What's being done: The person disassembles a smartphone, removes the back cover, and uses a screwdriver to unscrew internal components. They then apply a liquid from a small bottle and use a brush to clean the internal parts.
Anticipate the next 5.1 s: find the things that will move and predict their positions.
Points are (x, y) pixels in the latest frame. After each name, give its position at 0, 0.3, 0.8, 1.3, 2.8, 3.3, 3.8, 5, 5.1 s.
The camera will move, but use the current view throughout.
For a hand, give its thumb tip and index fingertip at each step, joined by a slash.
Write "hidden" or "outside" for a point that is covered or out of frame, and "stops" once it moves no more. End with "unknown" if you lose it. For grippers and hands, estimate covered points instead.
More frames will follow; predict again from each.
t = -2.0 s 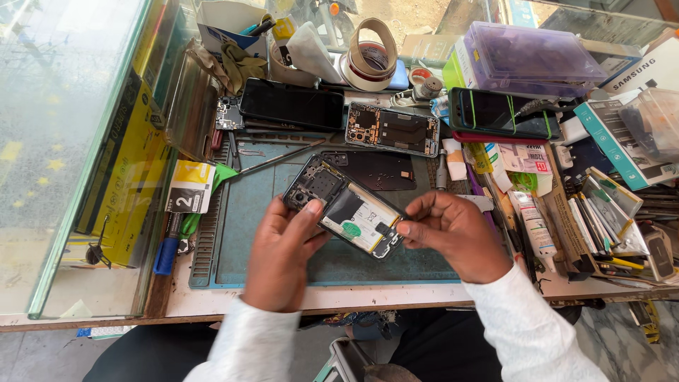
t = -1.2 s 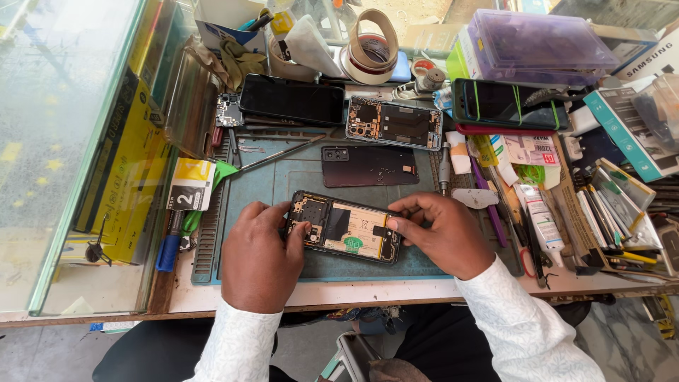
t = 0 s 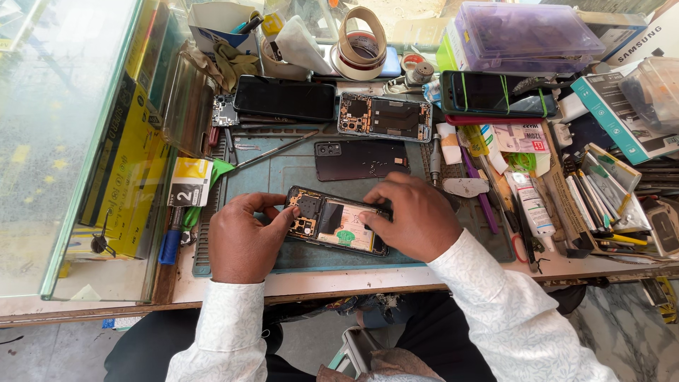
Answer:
gray precision screwdriver: (435, 161) (435, 161) (435, 161) (435, 161) (435, 161) (435, 161) (435, 161) (482, 165) (482, 175)
left hand: (295, 210)/(283, 202) (292, 205)/(283, 202) (292, 205)/(284, 202) (328, 229)/(281, 180) (359, 260)/(345, 192) (359, 257)/(342, 191) (361, 257)/(340, 192) (354, 294)/(352, 247) (352, 294)/(351, 252)
right hand: (365, 217)/(375, 205) (361, 219)/(371, 205) (367, 210)/(372, 207) (367, 209)/(374, 206) (415, 213)/(413, 200) (390, 259)/(388, 194) (417, 234)/(417, 199) (477, 178)/(504, 143) (476, 188)/(503, 150)

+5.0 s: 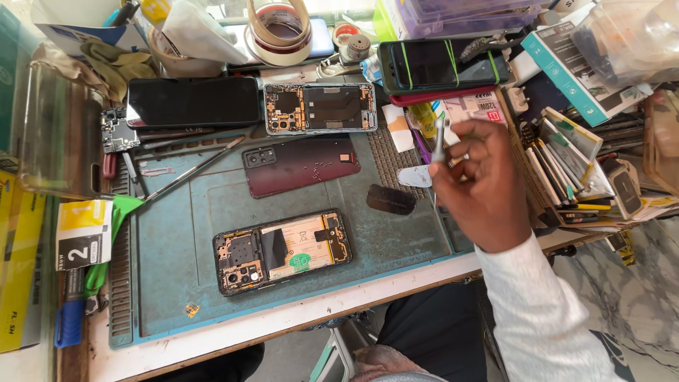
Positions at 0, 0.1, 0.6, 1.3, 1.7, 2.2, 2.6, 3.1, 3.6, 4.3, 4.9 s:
gray precision screwdriver: (438, 156) (439, 167) (393, 192) (349, 224) (345, 225) (344, 228) (341, 228) (339, 233) (340, 230) (351, 217) (379, 159)
left hand: (311, 333)/(302, 276) (308, 333)/(302, 282) (285, 334)/(283, 314) (315, 295)/(284, 207) (311, 291)/(285, 210) (313, 296)/(283, 211) (313, 295)/(285, 210) (312, 291)/(287, 216) (309, 287)/(286, 216) (310, 289)/(285, 214) (314, 294)/(283, 211)
right hand: (434, 171)/(459, 128) (434, 183)/(458, 137) (384, 207)/(413, 152) (348, 236)/(353, 192) (347, 238)/(350, 193) (345, 240)/(350, 196) (342, 240)/(347, 200) (340, 247)/(339, 205) (351, 239)/(348, 192) (361, 228)/(372, 173) (379, 161)/(392, 121)

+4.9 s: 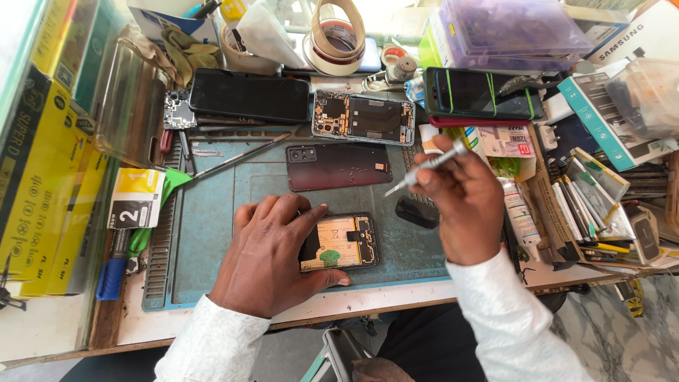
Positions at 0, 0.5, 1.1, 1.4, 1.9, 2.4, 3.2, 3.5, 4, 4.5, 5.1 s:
opened black smartphone with exposed pale battery: (317, 244) (319, 242) (317, 244) (320, 243) (320, 244) (316, 244) (315, 245) (315, 245) (316, 243) (331, 239) (321, 234)
gray precision screwdriver: (423, 170) (397, 144) (431, 144) (405, 217) (399, 216) (401, 207) (402, 205) (403, 206) (402, 205) (396, 211) (402, 215)
left hand: (345, 288)/(325, 206) (343, 286)/(326, 209) (339, 289)/(327, 205) (340, 285)/(327, 209) (341, 284)/(327, 210) (355, 279)/(351, 209) (354, 284)/(348, 214) (354, 286)/(347, 215) (354, 281)/(350, 211) (346, 278)/(349, 207) (348, 287)/(333, 211)
right hand: (423, 172)/(436, 138) (393, 138)/(398, 130) (426, 141)/(419, 145) (381, 225)/(370, 201) (370, 229)/(370, 215) (368, 227)/(371, 220) (372, 225)/(371, 221) (372, 223)/(371, 221) (374, 218)/(371, 218) (379, 227)/(367, 216) (382, 229)/(367, 210)

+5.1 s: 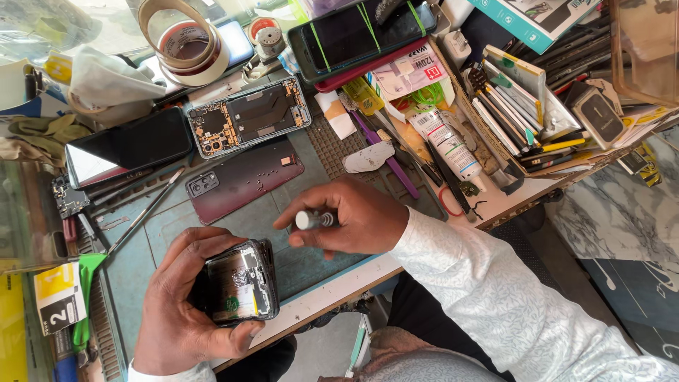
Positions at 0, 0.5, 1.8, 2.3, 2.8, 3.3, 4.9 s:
opened black smartphone with exposed pale battery: (226, 284) (216, 291) (225, 283) (241, 273) (240, 273) (249, 275) (254, 264)
gray precision screwdriver: (316, 220) (305, 238) (322, 242) (337, 243) (330, 240) (336, 236) hidden
left hand: (268, 330)/(241, 249) (259, 335)/(234, 250) (271, 318)/(236, 245) (283, 293)/(248, 231) (294, 296)/(247, 235) (295, 301)/(248, 240) (299, 283)/(267, 242)
right hand: (295, 248)/(281, 229) (275, 277)/(257, 244) (286, 269)/(290, 249) (301, 277)/(318, 267) (305, 267)/(314, 264) (315, 260)/(324, 263) unknown

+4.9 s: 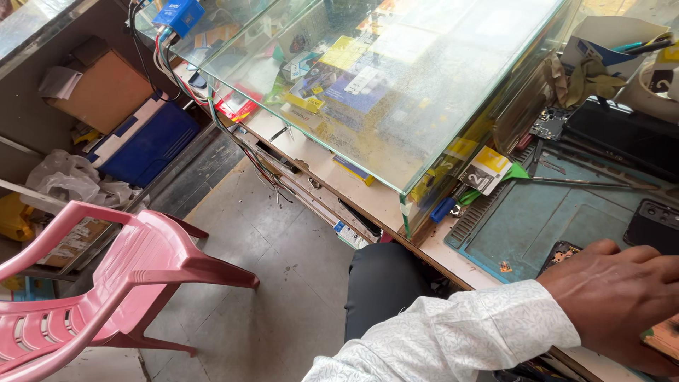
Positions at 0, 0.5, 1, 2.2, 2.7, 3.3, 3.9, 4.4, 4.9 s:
opened black smartphone with exposed pale battery: (631, 310) (629, 310) (606, 300) (637, 313) (642, 314) (643, 318) (638, 319) (645, 318) (667, 321)
left hand: (670, 377)/(674, 316) (668, 378)/outside (645, 369)/(678, 290) outside (667, 381)/outside (673, 380)/outside (659, 379)/outside (666, 377)/outside (678, 375)/outside

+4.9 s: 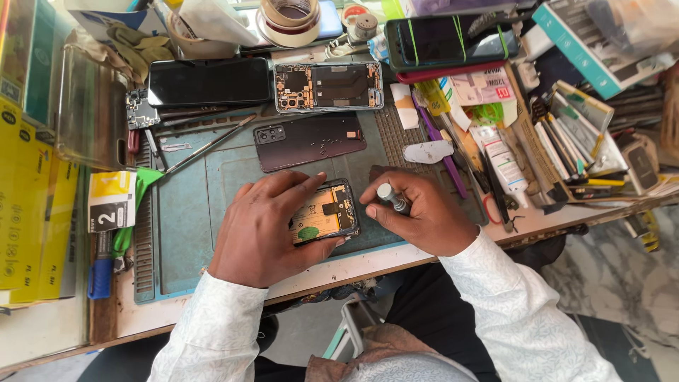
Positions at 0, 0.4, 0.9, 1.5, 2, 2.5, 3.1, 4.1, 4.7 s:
opened black smartphone with exposed pale battery: (302, 215) (300, 212) (301, 214) (303, 220) (303, 225) (299, 225) (302, 227) (296, 225) (294, 235)
gray precision screwdriver: (394, 198) (385, 200) (377, 194) (385, 184) (396, 186) (383, 184) (388, 190) (396, 198) (384, 204)
left hand: (334, 244)/(318, 177) (328, 244)/(315, 174) (330, 248)/(320, 177) (331, 253)/(320, 180) (331, 257)/(323, 184) (328, 261)/(324, 186) (330, 261)/(327, 190) (326, 271)/(318, 173) (295, 277)/(279, 156)
right hand: (368, 213)/(367, 207) (363, 214)/(361, 205) (354, 215)/(353, 207) (374, 196)/(369, 198) (418, 159)/(396, 183) (389, 162)/(374, 189) (384, 159)/(380, 201) (388, 170)/(388, 207) (362, 213)/(366, 203)

